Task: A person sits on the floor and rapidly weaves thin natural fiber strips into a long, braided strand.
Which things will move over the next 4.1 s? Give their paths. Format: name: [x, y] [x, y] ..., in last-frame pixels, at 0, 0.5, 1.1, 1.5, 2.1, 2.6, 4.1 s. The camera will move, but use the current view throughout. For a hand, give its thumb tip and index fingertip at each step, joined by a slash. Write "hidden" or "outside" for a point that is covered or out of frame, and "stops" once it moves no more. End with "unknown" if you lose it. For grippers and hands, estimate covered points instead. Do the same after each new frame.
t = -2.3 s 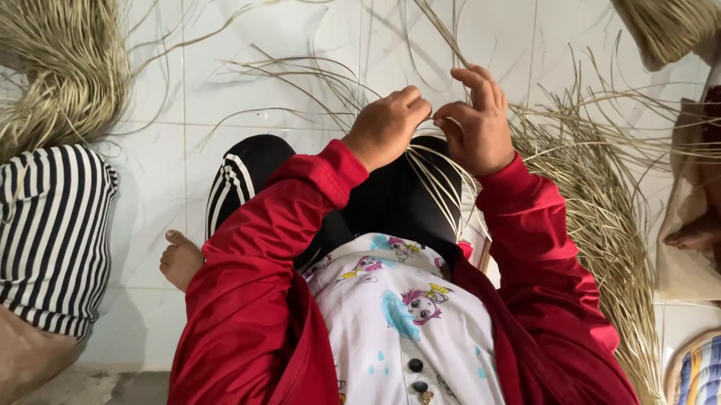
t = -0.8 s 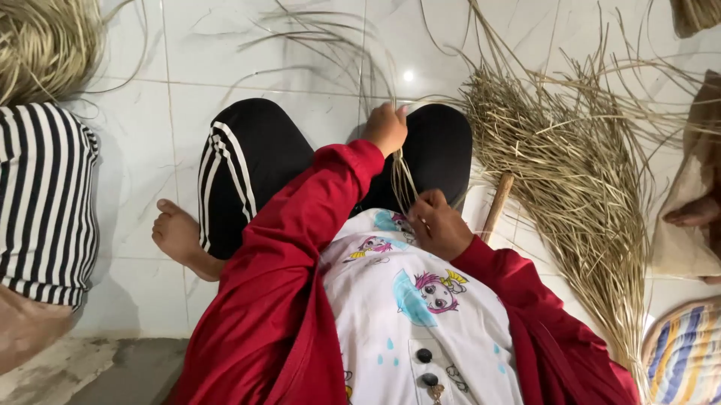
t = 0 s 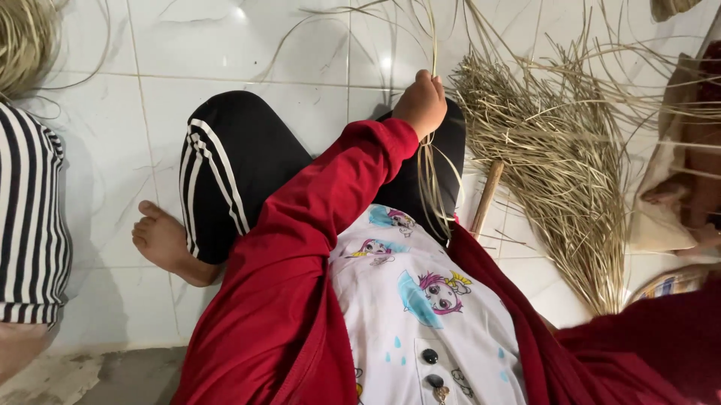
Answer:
partly braided bunch of fiber strips: [433, 101] [437, 110] [442, 115] [454, 123] [417, 139] stops
single long pale fiber strip: [682, 144] [553, 117] [457, 107] [451, 121] [415, 138] [418, 141] hidden
left hand: [437, 81]/[430, 88] [440, 104]/[430, 76] [440, 122]/[426, 122] [452, 122]/[444, 130] [409, 140]/[414, 135] [410, 143]/[417, 141] [411, 137]/[408, 137]
right hand: [715, 175]/[709, 180] [445, 103]/[442, 100] [442, 117]/[440, 119] [456, 124]/[456, 128] [426, 144]/[424, 144] [428, 143]/[429, 137] [424, 148]/[426, 148]

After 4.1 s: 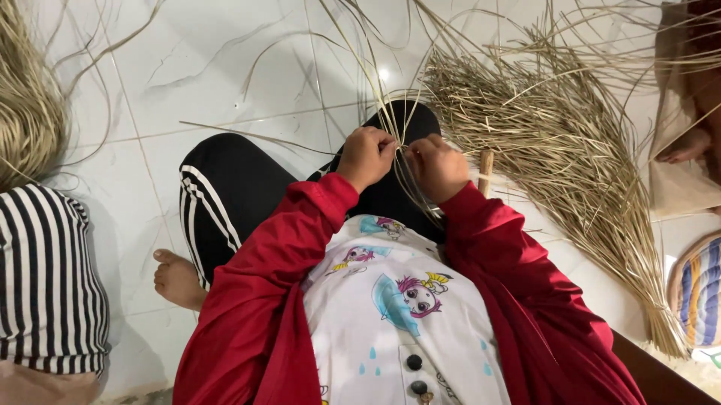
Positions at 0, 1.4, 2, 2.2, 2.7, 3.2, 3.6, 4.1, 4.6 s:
partly braided bunch of fiber strips: [400, 146] [400, 139] [400, 144] [401, 144] [399, 146] [397, 143] [398, 144] [399, 138] [391, 128]
left hand: [395, 146]/[392, 147] [398, 145]/[397, 146] [401, 145]/[395, 147] [401, 147]/[396, 151] [398, 149]/[394, 148] [396, 146]/[391, 144] [391, 174]/[380, 168] [397, 144]/[394, 142] [399, 144]/[391, 144]
right hand: [410, 154]/[412, 153] [394, 124]/[405, 129] [345, 184]/[332, 173] [404, 143]/[404, 133] [405, 150]/[406, 146] [403, 147]/[405, 143] [402, 144]/[405, 141] [407, 141]/[407, 133] [391, 134]/[393, 124]

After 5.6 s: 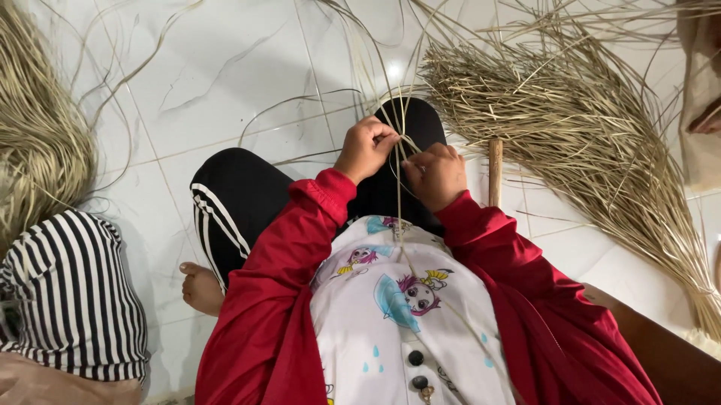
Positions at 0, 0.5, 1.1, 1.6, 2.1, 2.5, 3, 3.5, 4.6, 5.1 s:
left hand: [395, 139]/[396, 139] [397, 140]/[396, 141] [395, 140]/[393, 140] [395, 144]/[395, 145] [396, 146]/[391, 144] [399, 144]/[397, 143] [393, 135]/[390, 137] [387, 123]/[386, 124] [397, 148]/[390, 152] [394, 142]/[374, 142]
right hand: [404, 164]/[412, 164] [406, 162]/[407, 165] [406, 162]/[405, 165] [405, 133]/[403, 141] [407, 147]/[419, 148] [409, 165]/[411, 162] [411, 78]/[419, 87] [389, 150]/[390, 150] [473, 120]/[479, 112] [458, 112]/[458, 108]

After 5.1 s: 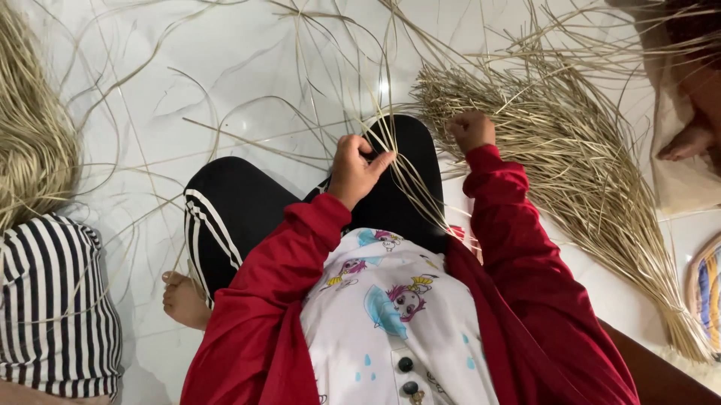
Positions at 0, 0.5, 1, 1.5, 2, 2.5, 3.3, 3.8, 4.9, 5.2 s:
single long pale fiber strip: [460, 124] [415, 116] [414, 105] [353, 61] [339, 75] [296, 41] [352, 65] [336, 51] [331, 101] [383, 106]
left hand: [389, 153]/[369, 151] [415, 124]/[404, 128] [407, 101]/[407, 125] [237, 47]/[248, 71] [319, 72]/[340, 93] [85, 52]/[73, 38] [262, 47]/[274, 71] [171, 55]/[184, 49] [199, 66]/[212, 71] [374, 103]/[375, 99]
right hand: [450, 126]/[449, 122] [418, 125]/[420, 115] [419, 100]/[415, 97] [421, 108]/[441, 53] [345, 76]/[337, 67] [441, 45]/[433, 55] [431, 71]/[424, 75] [452, 43]/[442, 40] [467, 135]/[462, 141] [394, 111]/[387, 118]

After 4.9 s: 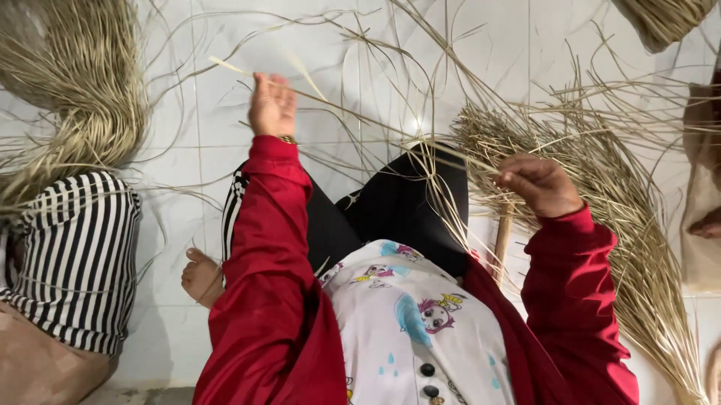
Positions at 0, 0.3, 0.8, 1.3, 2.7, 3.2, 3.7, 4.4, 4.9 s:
single long pale fiber strip: [377, 124] [428, 136] [379, 133] [396, 129] [425, 175] hidden hidden hidden hidden
left hand: [264, 72]/[273, 78] [421, 132]/[419, 129] [266, 83]/[251, 91] [257, 68]/[259, 58] [418, 179]/[417, 177] [417, 183]/[417, 180] [418, 181]/[419, 181] stops
right hand: [500, 177]/[493, 181] [438, 141]/[430, 147] [484, 185]/[481, 186] [562, 187]/[560, 194] [430, 178]/[434, 178] [428, 179]/[432, 179] [428, 195]/[436, 197] [427, 201]/[427, 206] [429, 153]/[428, 157]

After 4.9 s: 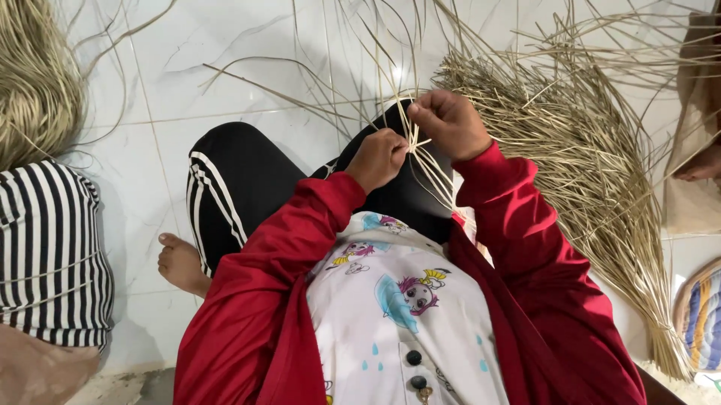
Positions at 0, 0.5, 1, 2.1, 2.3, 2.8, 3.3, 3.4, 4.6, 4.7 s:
right hand: [413, 114]/[412, 118] [411, 138]/[416, 142] [412, 145]/[414, 145] [414, 174]/[416, 176] [412, 174]/[414, 176] [423, 159]/[433, 148] [397, 180]/[419, 173] [395, 186]/[406, 183] [415, 68]/[411, 65] unknown

